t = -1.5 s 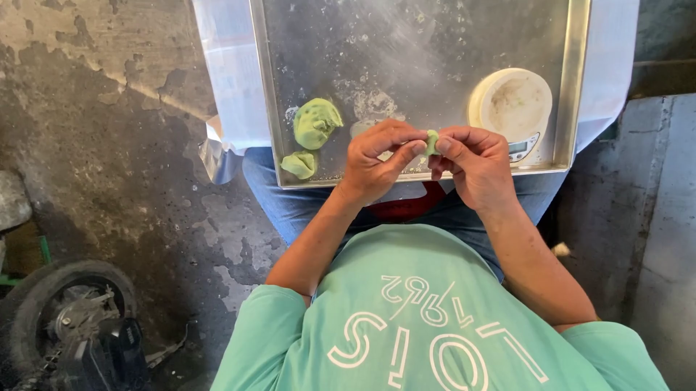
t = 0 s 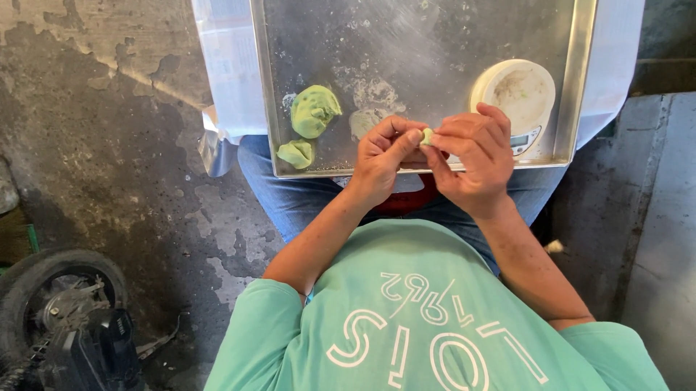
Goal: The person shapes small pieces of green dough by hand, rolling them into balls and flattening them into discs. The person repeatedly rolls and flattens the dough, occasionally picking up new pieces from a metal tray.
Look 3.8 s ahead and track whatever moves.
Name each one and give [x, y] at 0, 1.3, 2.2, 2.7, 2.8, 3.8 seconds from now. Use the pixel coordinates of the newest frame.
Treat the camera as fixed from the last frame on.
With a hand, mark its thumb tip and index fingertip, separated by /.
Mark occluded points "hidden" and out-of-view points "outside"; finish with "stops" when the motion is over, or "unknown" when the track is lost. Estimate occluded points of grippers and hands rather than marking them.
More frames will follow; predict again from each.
small piece of green dough: [427, 137] hidden [417, 150] [436, 156] [433, 156] [428, 162]
left hand: [415, 132]/[421, 127] [349, 123]/[388, 54] [431, 163]/[423, 107] [439, 170]/[434, 151] [435, 172]/[431, 149] [417, 152]/[420, 148]
right hand: [420, 141]/[432, 138] [389, 266]/[378, 163] [451, 146]/[451, 119] [443, 144]/[444, 149] [442, 142]/[441, 158] [433, 163]/[434, 149]

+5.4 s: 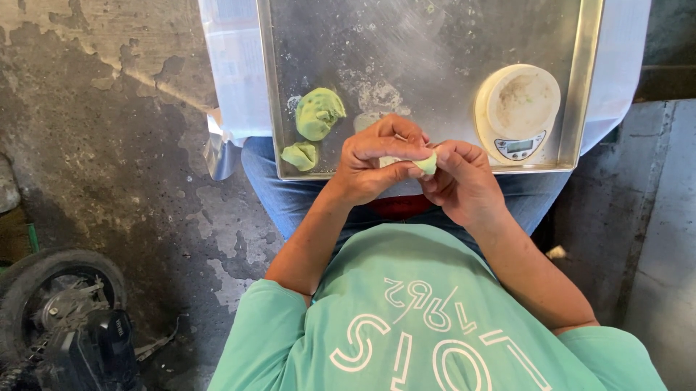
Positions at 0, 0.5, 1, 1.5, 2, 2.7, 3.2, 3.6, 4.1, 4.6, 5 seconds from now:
small piece of green dough: [427, 163] [427, 152] [433, 162] [426, 160] [430, 156] [423, 165] [430, 151] [427, 160] [407, 157] hidden hidden
left hand: [423, 170]/[426, 151] [430, 156]/[426, 141] [430, 171]/[427, 160] [432, 182]/[429, 147] [432, 162]/[427, 146] [423, 175]/[424, 152] [412, 148]/[427, 147] [418, 156]/[422, 146] [380, 116]/[405, 78] [424, 157]/[416, 76] [398, 199]/[438, 94]
right hand: [438, 151]/[433, 164] [442, 145]/[426, 146] [446, 152]/[437, 153] [438, 159]/[436, 151] [433, 163]/[442, 144] [435, 153]/[426, 166] [428, 164]/[440, 144] [417, 167]/[431, 145] [408, 167]/[405, 153] [387, 200]/[392, 153] [380, 219]/[396, 179]

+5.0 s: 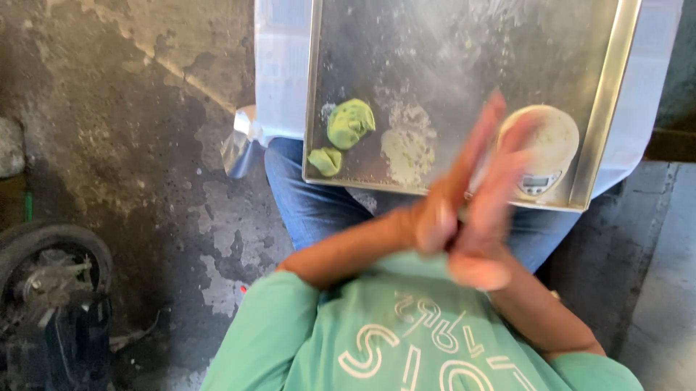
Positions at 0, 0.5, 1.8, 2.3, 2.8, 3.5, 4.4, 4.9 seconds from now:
small piece of green dough: hidden hidden hidden hidden [460, 207] hidden [450, 177] [438, 159]
left hand: [446, 203]/[492, 114] [396, 214]/[453, 97] [402, 245]/[464, 139] [382, 157]/[455, 92] [399, 175]/[476, 104] [386, 151]/[458, 88] [385, 119]/[469, 93] [376, 106]/[447, 71]
right hand: [401, 229]/[425, 192] [473, 167]/[445, 107] [481, 178]/[496, 110] [412, 283]/[447, 172] [455, 275]/[506, 159] [468, 253]/[517, 133] [492, 204]/[501, 93] [435, 167]/[441, 149]

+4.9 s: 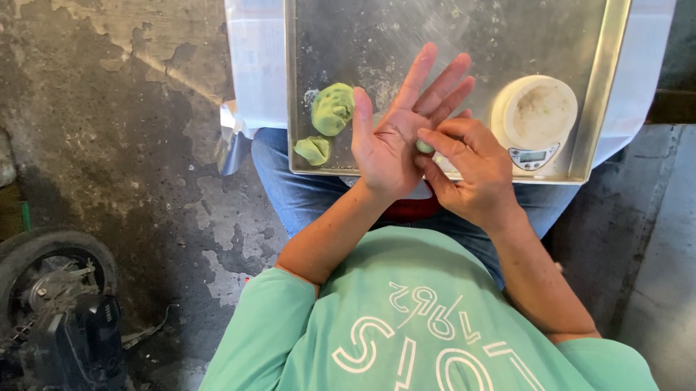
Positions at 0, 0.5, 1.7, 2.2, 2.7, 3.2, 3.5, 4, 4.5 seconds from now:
small piece of green dough: [425, 144] [429, 154] hidden hidden [464, 157] [467, 168] [462, 146] [435, 135] [436, 142]
left hand: [355, 92]/[430, 49] [369, 92]/[462, 65] [367, 155]/[422, 96] [377, 179]/[408, 110] [463, 165]/[468, 126] [458, 162]/[461, 153] [455, 160]/[459, 133] [425, 136]/[436, 131] [433, 141]/[436, 131]
right hand: [422, 154]/[426, 134] [437, 170]/[441, 101] [384, 237]/[388, 134] [455, 179]/[427, 84] [563, 103]/[483, 38] [528, 90]/[444, 74] [533, 94]/[455, 79] [449, 141]/[438, 114] [443, 143]/[442, 133]

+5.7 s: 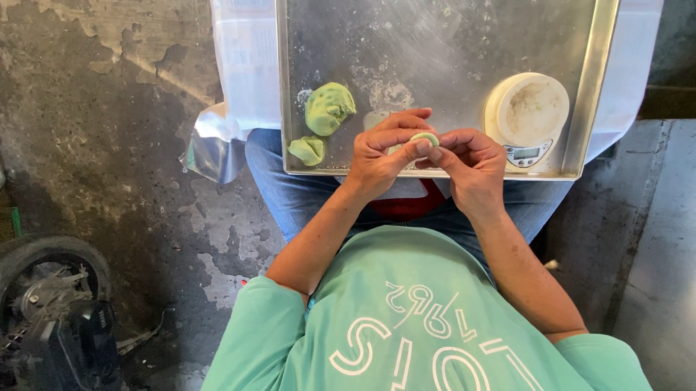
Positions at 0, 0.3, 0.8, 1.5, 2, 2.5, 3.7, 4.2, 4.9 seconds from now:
left hand: [430, 147]/[435, 136] [429, 146]/[434, 129] [429, 144]/[436, 121] [432, 148]/[440, 132] [431, 145]/[441, 133] [428, 141]/[439, 131] [428, 146]/[440, 118] [428, 149]/[440, 117] [433, 155]/[441, 133]

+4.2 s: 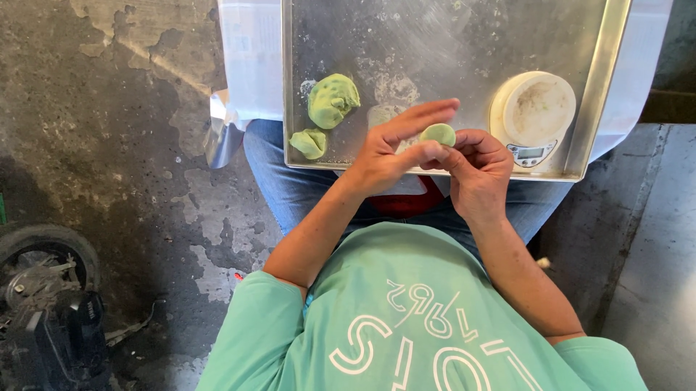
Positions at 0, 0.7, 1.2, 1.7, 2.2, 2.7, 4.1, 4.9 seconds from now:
left hand: [438, 146]/[452, 113] [443, 152]/[451, 129] [442, 145]/[455, 129] [440, 143]/[454, 125] [440, 144]/[452, 128] [441, 141]/[453, 124] stops

